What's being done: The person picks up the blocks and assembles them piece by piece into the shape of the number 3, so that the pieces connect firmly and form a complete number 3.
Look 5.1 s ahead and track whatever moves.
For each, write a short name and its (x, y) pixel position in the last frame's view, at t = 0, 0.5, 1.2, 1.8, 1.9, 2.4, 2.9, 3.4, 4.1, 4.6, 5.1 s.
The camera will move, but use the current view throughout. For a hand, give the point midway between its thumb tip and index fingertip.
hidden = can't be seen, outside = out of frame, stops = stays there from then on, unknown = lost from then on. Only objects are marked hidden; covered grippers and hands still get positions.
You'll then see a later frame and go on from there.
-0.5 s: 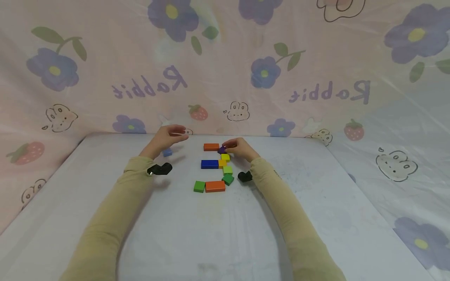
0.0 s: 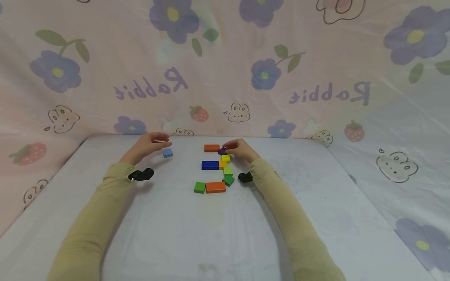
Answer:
light blue block: (167, 153) (167, 153) (168, 152) (168, 152) (168, 152) (171, 153) (183, 149) (190, 148) (197, 148) stops
left hand: (170, 140) (166, 146) (167, 151) (168, 152) (167, 152) (170, 153) (183, 150) (190, 149) (198, 150) stops

